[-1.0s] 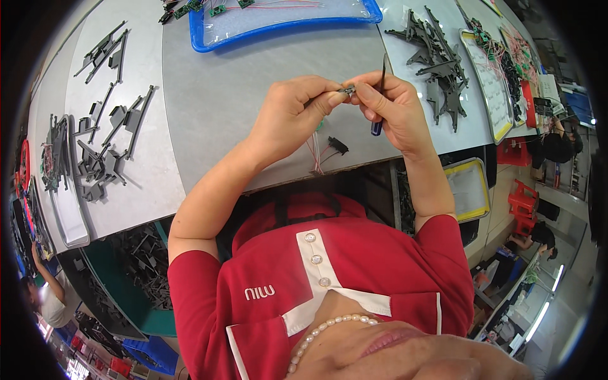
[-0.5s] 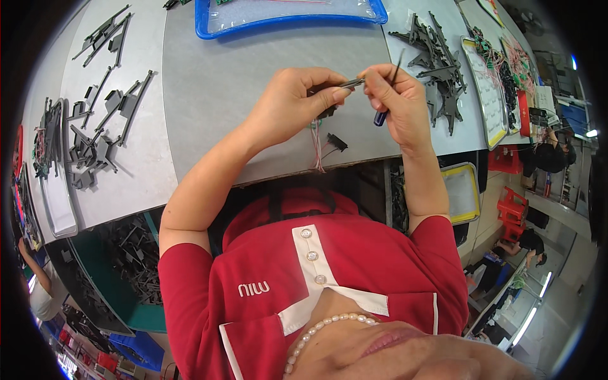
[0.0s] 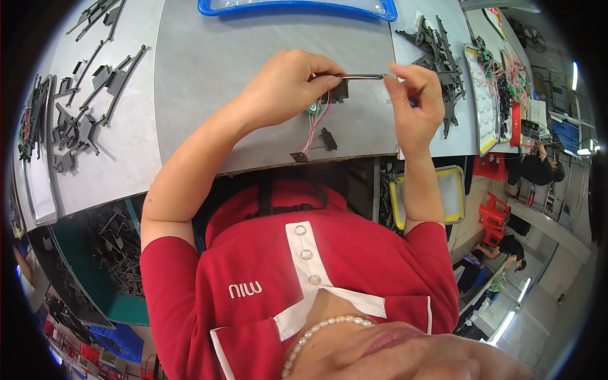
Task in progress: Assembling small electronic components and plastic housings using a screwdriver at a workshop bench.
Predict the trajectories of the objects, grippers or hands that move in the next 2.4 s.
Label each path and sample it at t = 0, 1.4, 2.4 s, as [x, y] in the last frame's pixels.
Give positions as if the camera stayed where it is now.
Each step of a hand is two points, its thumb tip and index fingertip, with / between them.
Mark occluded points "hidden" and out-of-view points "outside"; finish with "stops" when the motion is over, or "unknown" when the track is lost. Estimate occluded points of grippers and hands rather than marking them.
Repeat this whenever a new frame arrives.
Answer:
black plastic housing arm: [342, 82] [333, 97] [332, 99]
left hand: [335, 80]/[339, 76] [327, 89]/[330, 88] [326, 91]/[328, 89]
right hand: [385, 79]/[390, 66] [368, 100]/[354, 83] [361, 100]/[348, 90]

